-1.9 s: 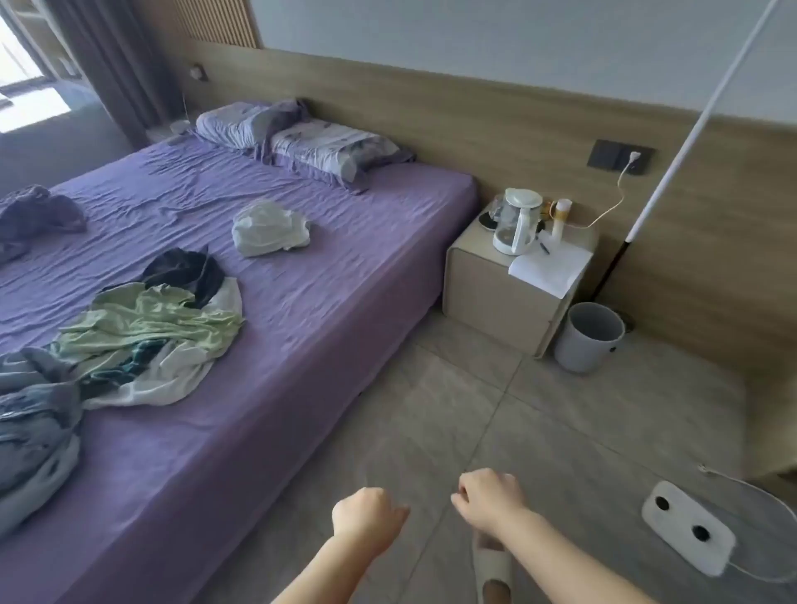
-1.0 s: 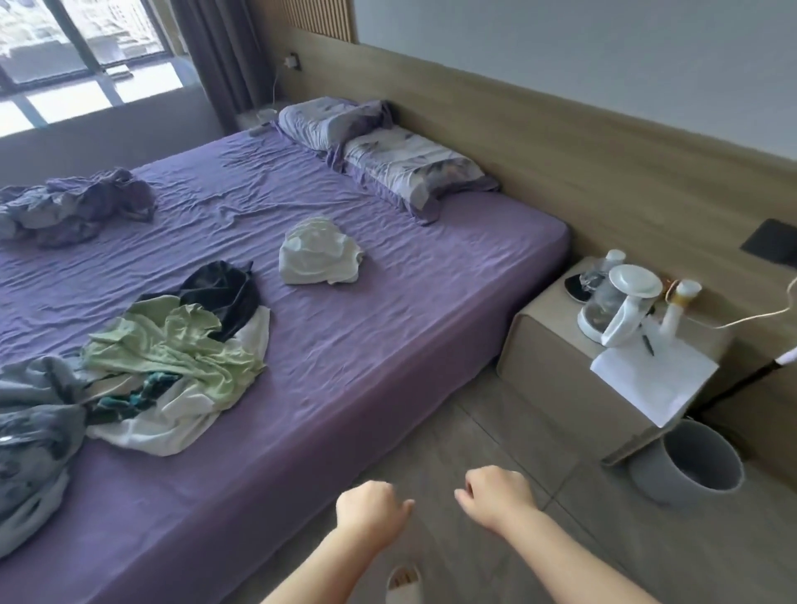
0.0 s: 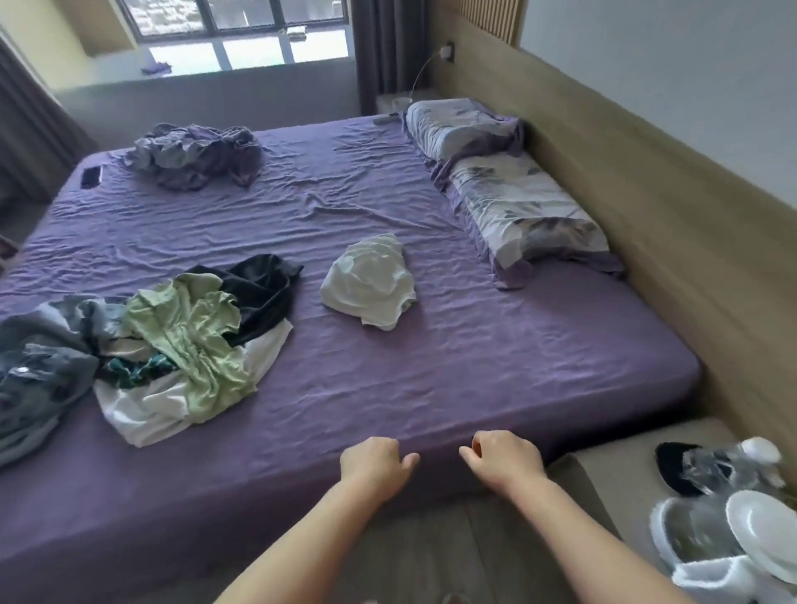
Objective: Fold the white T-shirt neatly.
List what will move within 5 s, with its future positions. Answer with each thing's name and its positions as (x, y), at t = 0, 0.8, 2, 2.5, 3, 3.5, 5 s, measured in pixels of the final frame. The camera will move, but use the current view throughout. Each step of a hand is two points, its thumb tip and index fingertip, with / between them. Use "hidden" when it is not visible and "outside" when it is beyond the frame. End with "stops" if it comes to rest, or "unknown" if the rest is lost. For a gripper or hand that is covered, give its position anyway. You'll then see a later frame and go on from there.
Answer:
white T-shirt: (370, 283) (370, 283) (370, 283) (370, 281) (365, 243) (364, 194) (358, 178)
left hand: (414, 453)/(390, 463) (376, 378)/(359, 391) (381, 313)/(378, 314) (372, 319)/(370, 323) (364, 245)/(364, 247) (328, 123)/(330, 127) (304, 46)/(302, 40)
right hand: (461, 441)/(476, 451) (419, 373)/(430, 382) (401, 294)/(399, 293) (402, 296)/(401, 299) (384, 264)/(391, 258) (370, 138)/(376, 134) (366, 40)/(362, 44)

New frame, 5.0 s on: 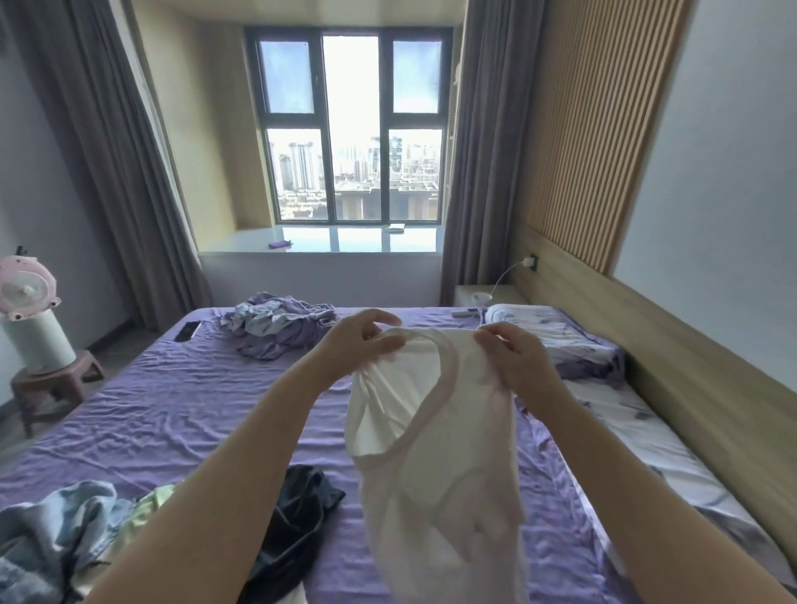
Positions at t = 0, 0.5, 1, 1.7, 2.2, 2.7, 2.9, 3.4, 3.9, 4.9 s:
white T-shirt: (438, 467) (465, 470) (433, 447) (474, 497) (459, 499) (465, 491) (467, 490) (576, 477) (599, 484) (480, 476)
left hand: (404, 336)/(403, 325) (472, 327)/(474, 338) (423, 326)/(393, 342) (456, 358)/(446, 388) (416, 435)/(414, 429) (389, 377)/(363, 380) (379, 362)/(361, 361) (450, 470)/(451, 429) (493, 453)/(480, 392) (408, 365)/(404, 379)
right hand: (477, 334)/(473, 342) (491, 365)/(494, 358) (512, 352)/(506, 366) (470, 369)/(460, 367) (518, 361)/(511, 377) (542, 380)/(530, 362) (555, 376)/(550, 367) (534, 372)/(533, 366) (644, 321)/(630, 311) (603, 384)/(603, 385)

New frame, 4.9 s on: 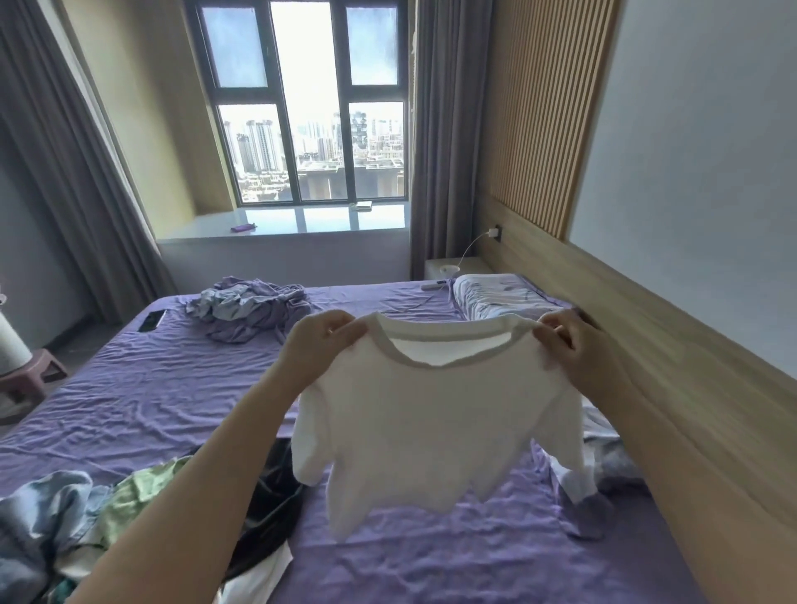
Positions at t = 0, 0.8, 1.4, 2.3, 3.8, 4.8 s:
white T-shirt: (436, 421) (450, 570) (425, 596) (429, 568) (418, 551) (425, 577)
left hand: (362, 324)/(359, 336) (355, 411)/(347, 432) (364, 510)/(360, 519) (440, 521)/(428, 507) (495, 529)/(485, 508) (413, 545)/(403, 524)
right hand: (537, 328)/(537, 329) (504, 412)/(509, 431) (474, 513)/(477, 512) (491, 511)/(496, 504) (502, 528)/(516, 504) (441, 523)/(447, 497)

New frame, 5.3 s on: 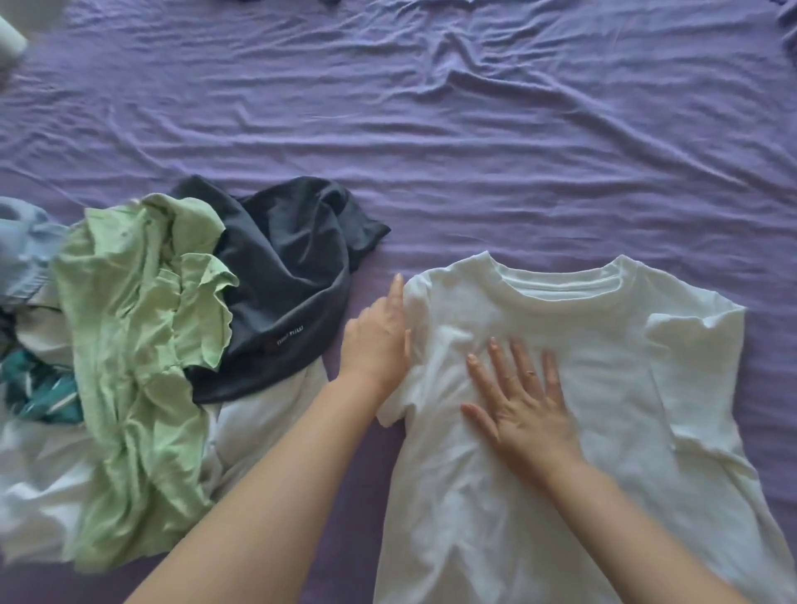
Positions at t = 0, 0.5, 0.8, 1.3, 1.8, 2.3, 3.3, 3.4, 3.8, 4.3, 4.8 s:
white T-shirt: (585, 442) (562, 436) (559, 439) (586, 456) (591, 481) (566, 536) (600, 569) (601, 573) (587, 602) (569, 592) (561, 556)
left hand: (411, 326)/(395, 270) (397, 348)/(383, 333) (373, 310)/(365, 312) (434, 309)/(430, 295) (474, 385)/(462, 329) (448, 575)/(445, 506) outside outside outside outside outside
right hand: (466, 396)/(475, 359) (425, 370)/(439, 325) (419, 399)/(426, 359) (494, 412)/(502, 375) (485, 440)/(497, 394) outside/(604, 588) outside outside outside outside outside

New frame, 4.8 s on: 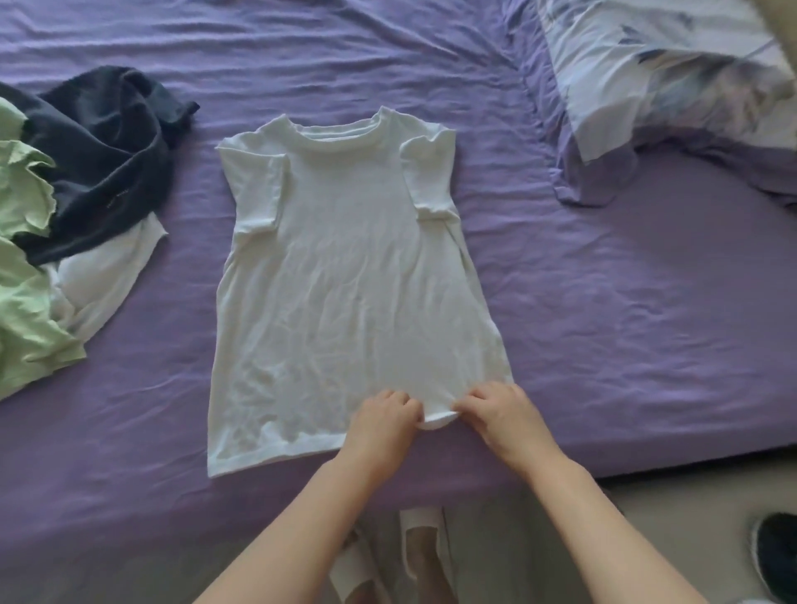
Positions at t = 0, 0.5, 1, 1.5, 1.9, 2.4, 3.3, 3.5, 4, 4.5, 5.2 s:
white T-shirt: (349, 286) (352, 288) (361, 282) (358, 267) (343, 230) (346, 189) (328, 194) (337, 193) (345, 196) (356, 185) (344, 185)
left hand: (410, 419)/(416, 407) (466, 415)/(466, 374) (412, 420)/(409, 410) (332, 408)/(325, 413) (313, 280)/(305, 267) (288, 123)/(287, 133) (386, 166)/(390, 163) (407, 157)/(400, 135) (382, 165)/(375, 145) (281, 170)/(267, 140) (269, 273)/(285, 252)
right hand: (469, 433)/(459, 421) (488, 350)/(480, 327) (449, 446)/(437, 417) (395, 374)/(391, 372) (384, 262)/(380, 251) (382, 120)/(382, 122) (414, 162)/(411, 119) (435, 118)/(440, 99) (406, 150)/(415, 136) (287, 176)/(294, 166) (403, 234)/(392, 233)

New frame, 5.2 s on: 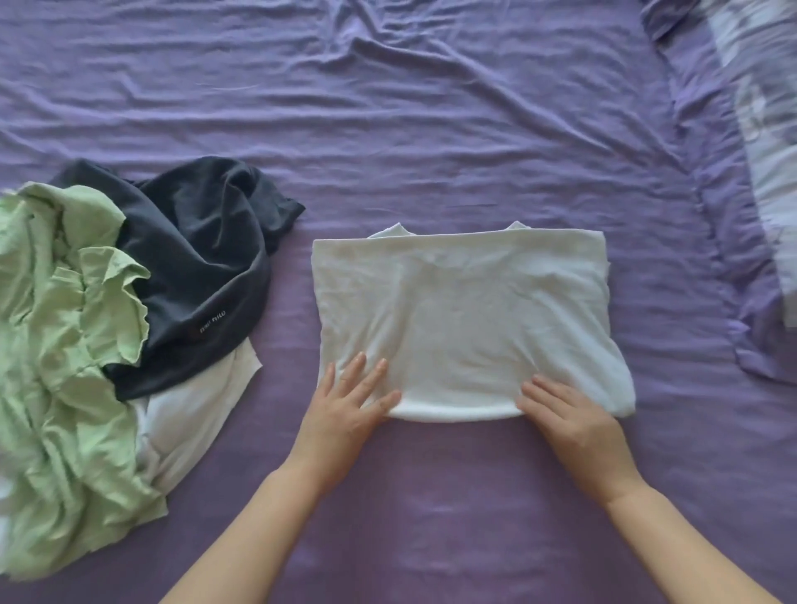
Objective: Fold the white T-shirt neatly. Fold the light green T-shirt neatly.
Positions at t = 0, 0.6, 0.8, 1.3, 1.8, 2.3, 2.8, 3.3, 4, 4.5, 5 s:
white T-shirt: (467, 324) (462, 462) (453, 456) (461, 462) (449, 474) (421, 470) (386, 478) (389, 463) (523, 393) (642, 336) (645, 335)
left hand: (368, 419)/(389, 397) (408, 595)/(386, 590) outside/(509, 555) (593, 522)/(581, 463) (543, 441)/(508, 403) (486, 487)/(433, 436) (315, 507)/(296, 543) (341, 433)/(305, 428) (465, 350)/(458, 347) (624, 364)/(572, 292) (575, 384)/(551, 363)
right hand: (541, 408)/(524, 398) (536, 571)/(539, 555) (570, 482)/(590, 436) (593, 418)/(602, 387) (557, 415)/(534, 365) (440, 396)/(462, 373) (305, 393)/(323, 368) (425, 456)/(451, 396) (570, 348)/(575, 302) (691, 372)/(699, 324) (654, 403)/(656, 371)

